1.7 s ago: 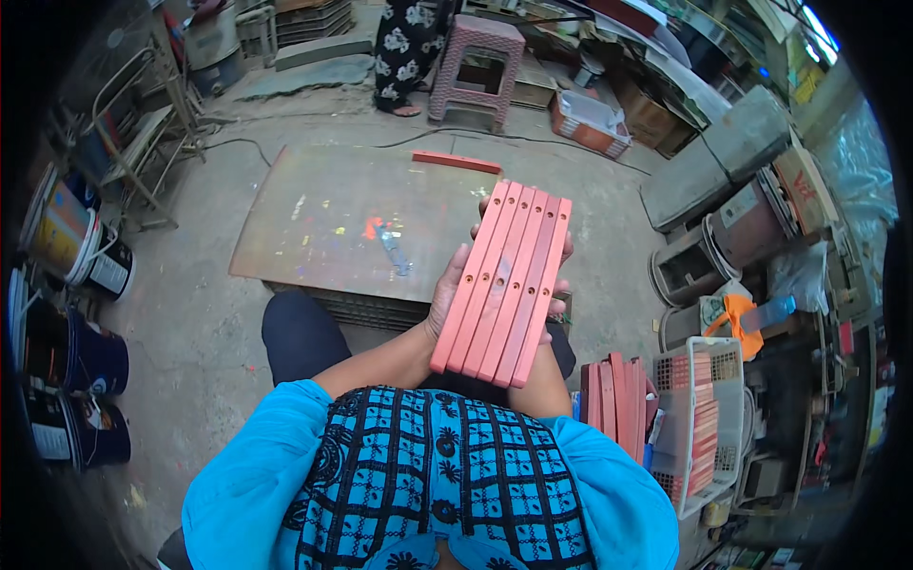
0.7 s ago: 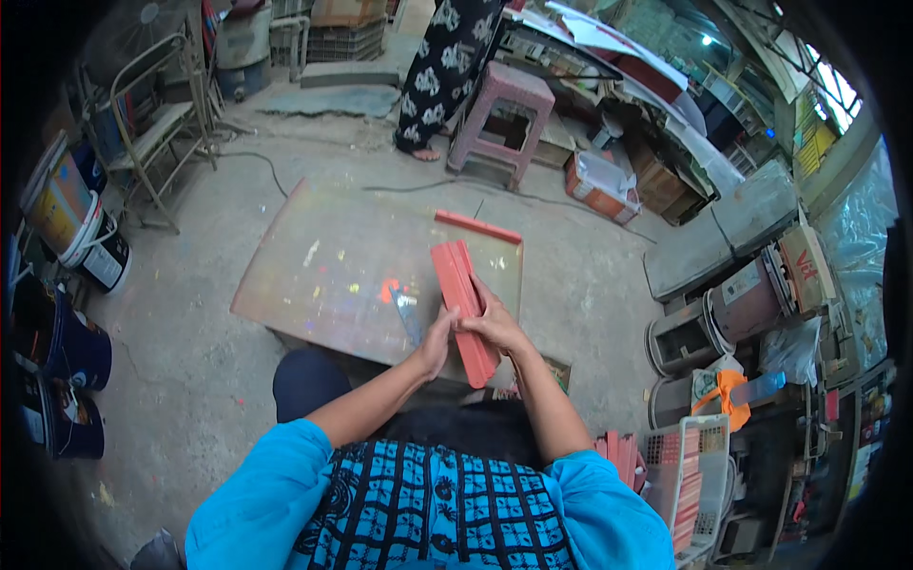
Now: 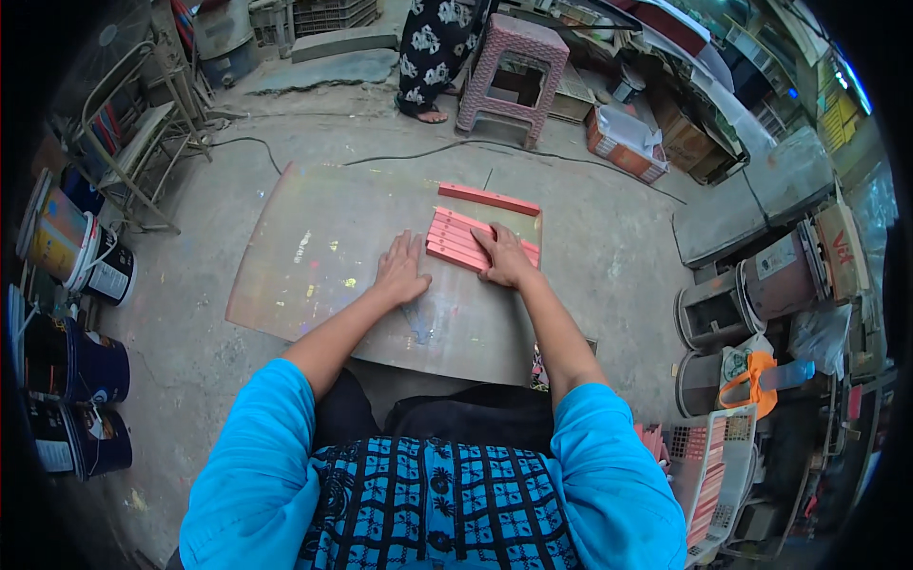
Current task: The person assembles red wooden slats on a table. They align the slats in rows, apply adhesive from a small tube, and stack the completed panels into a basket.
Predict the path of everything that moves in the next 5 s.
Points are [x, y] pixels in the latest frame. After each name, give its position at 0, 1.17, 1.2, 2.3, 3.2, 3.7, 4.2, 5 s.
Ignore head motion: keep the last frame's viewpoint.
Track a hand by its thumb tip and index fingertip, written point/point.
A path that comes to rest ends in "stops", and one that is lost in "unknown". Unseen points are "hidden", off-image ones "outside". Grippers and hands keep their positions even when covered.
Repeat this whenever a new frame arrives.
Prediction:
bundle of red wooden slats: [479, 244] [494, 223] [494, 225] [486, 222] stops
bundle of red wooden slats: hidden hidden hidden hidden hidden hidden [688, 487] [747, 467]
left hand: [426, 277]/[416, 234] [450, 226]/[444, 185] [449, 227]/[445, 186] [445, 206]/[431, 180] [527, 317]/[535, 277] unknown
right hand: [485, 275]/[477, 229] [547, 215]/[542, 211] [546, 215]/[542, 211] [567, 219]/[552, 212] [702, 398]/[715, 394] [717, 463]/[723, 482] [710, 461]/[715, 474] [761, 453]/[780, 467]

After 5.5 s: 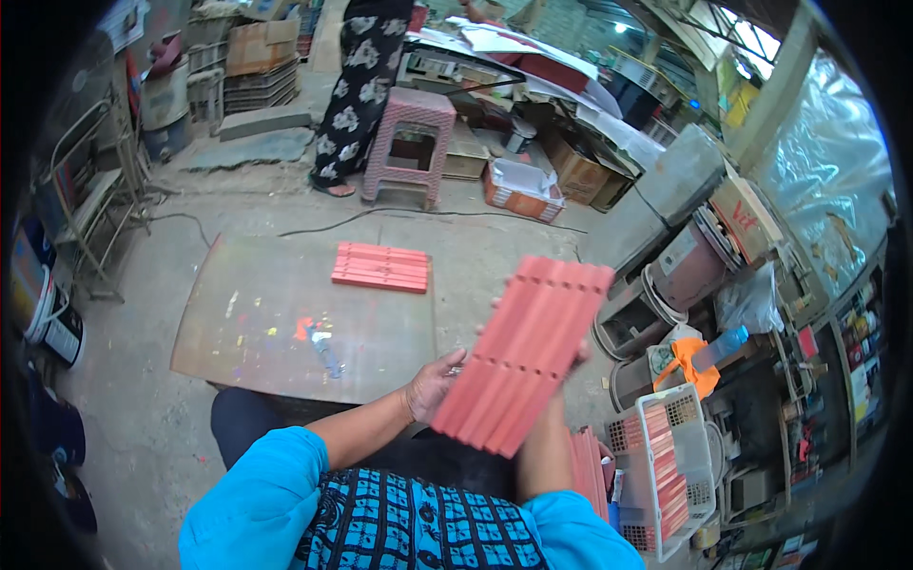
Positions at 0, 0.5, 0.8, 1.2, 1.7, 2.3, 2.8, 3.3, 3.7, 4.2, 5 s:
bundle of red wooden slats: [522, 353] [331, 328] [331, 346] [375, 326] [375, 312] [381, 309] stops
left hand: [462, 349]/[506, 379] [278, 328]/[341, 319] [328, 365]/[337, 333] [363, 391]/[358, 360] [314, 358]/[298, 320] [342, 327]/[328, 294] [346, 303]/[322, 275] [347, 300]/[331, 274] [342, 291]/[330, 272] [336, 287]/[325, 270] [335, 273]/[333, 260]
right hand: [589, 347]/[537, 280] [362, 283]/[337, 262] [310, 342]/[332, 299] [362, 340]/[373, 282] [373, 343]/[360, 293] [427, 336]/[433, 307] [434, 307]/[442, 292] [431, 295]/[434, 287] [425, 299]/[432, 291] [446, 294]/[440, 291] [435, 275]/[429, 278]

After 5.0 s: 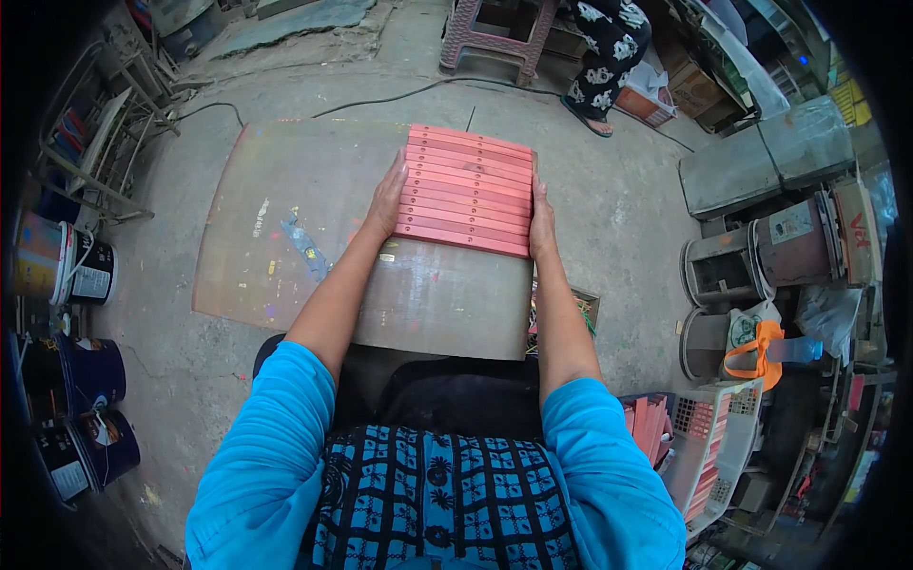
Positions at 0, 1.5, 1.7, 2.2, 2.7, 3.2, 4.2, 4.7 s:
bundle of red wooden slats: hidden hidden hidden [687, 488] [690, 460] [711, 470] [395, 333] [372, 284]
left hand: [404, 170]/[403, 150] [354, 222]/[330, 187] [349, 249]/[327, 214] [362, 283]/[350, 238] [366, 286]/[352, 244] [368, 290]/[351, 247] [304, 331]/[430, 305] [360, 296]/[405, 282]
right hand: [542, 184]/[529, 182] [715, 464]/[725, 471] [705, 466]/[712, 481] [702, 466]/[707, 479] [702, 450]/[716, 459] [724, 460]/[740, 469] [476, 274]/[374, 209] [353, 336]/[397, 228]

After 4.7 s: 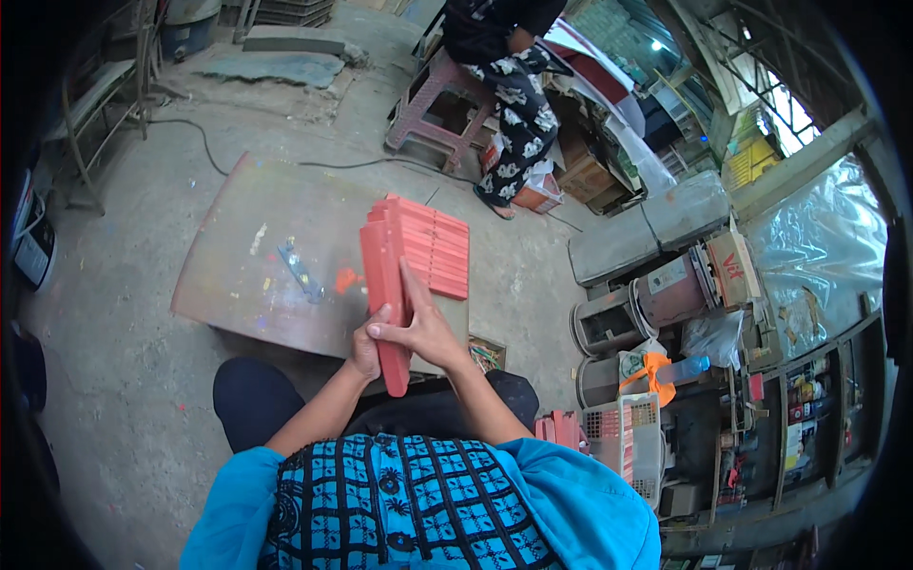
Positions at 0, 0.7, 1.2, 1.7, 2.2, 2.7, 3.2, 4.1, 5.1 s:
bundle of red wooden slats: [388, 296] [421, 330] [420, 329] [425, 320] [421, 309] stops
left hand: [377, 304]/[404, 301] [370, 359]/[343, 316] [374, 345]/[355, 294] [374, 331]/[362, 284] [367, 312]/[357, 270] [370, 313]/[358, 265] [373, 315]/[361, 267] [352, 301]/[343, 272] [359, 322]/[361, 286]
right hand: [379, 329]/[411, 259] [424, 361]/[408, 307] [460, 357]/[469, 324] [458, 348]/[469, 314] [453, 339]/[465, 306] [465, 317]/[472, 300] [467, 313]/[468, 299] [462, 315]/[467, 299] [469, 345]/[485, 323]

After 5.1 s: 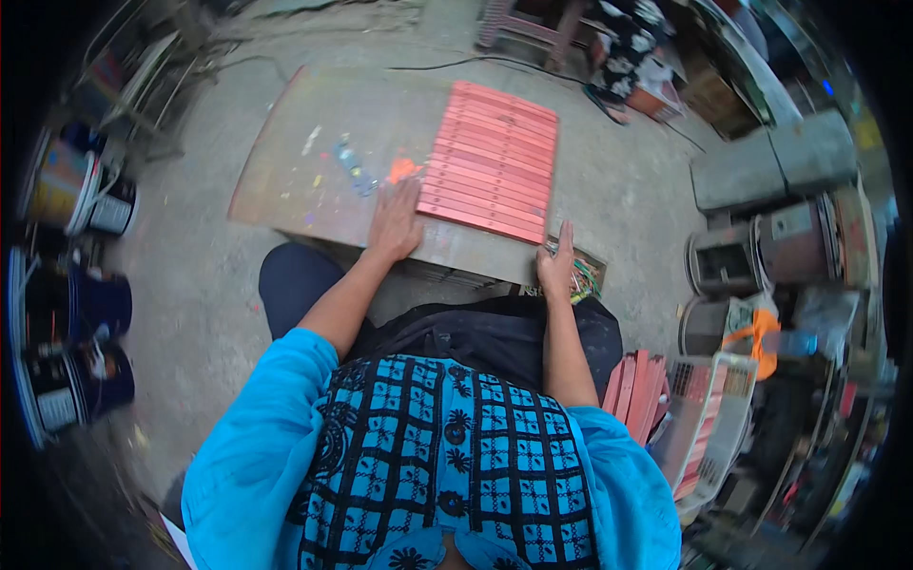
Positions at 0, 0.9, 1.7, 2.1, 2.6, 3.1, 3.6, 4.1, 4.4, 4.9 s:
bundle of red wooden slats: hidden [676, 472] [695, 485] [685, 336] [472, 298] [440, 266] [461, 244] [467, 242] stops
left hand: [413, 217]/[413, 179] [377, 198]/[361, 166] [368, 217]/[355, 176] [540, 250]/[563, 212] [416, 217]/[470, 193] [395, 226]/[424, 206] [403, 241]/[376, 207] [419, 254]/[407, 207] [420, 258]/[410, 209] [405, 251]/[391, 206]
right hand: [544, 246]/[565, 221] [682, 474]/[682, 484] [707, 465]/[702, 476] [691, 355]/[666, 319] [494, 299]/[483, 265] [444, 304]/[459, 244] [474, 276]/[473, 225] [486, 273]/[503, 228] [492, 271]/[522, 230] [506, 273]/[546, 243]

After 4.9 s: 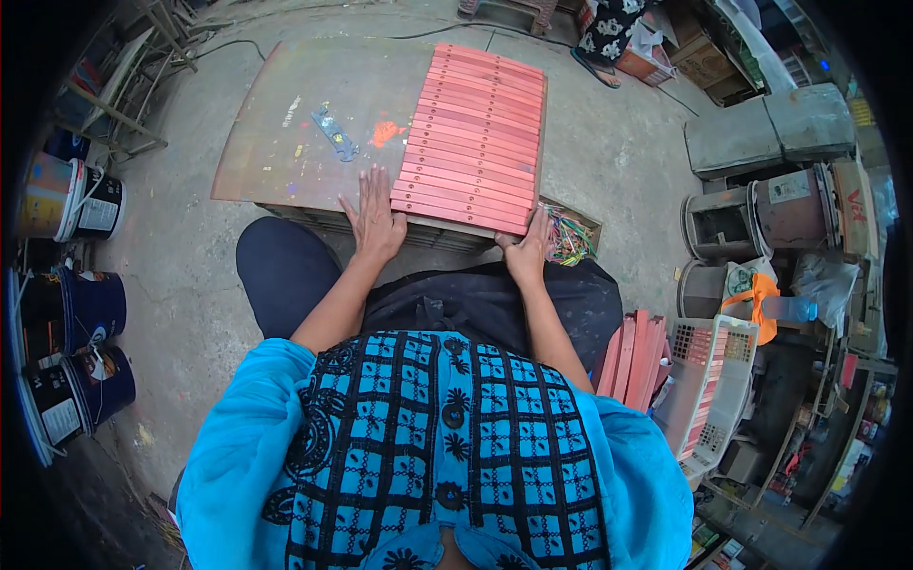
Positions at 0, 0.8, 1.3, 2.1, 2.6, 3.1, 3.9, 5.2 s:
thin metal rod: hidden hidden hidden hidden hidden hidden [382, 160] [273, 162]
right hand: [501, 236]/[542, 205] [517, 233]/[535, 203] [519, 235]/[535, 203] [608, 218]/[608, 217] [552, 257]/[553, 259] [589, 254]/[589, 254] [444, 178]/[446, 183] [384, 121]/[381, 133]

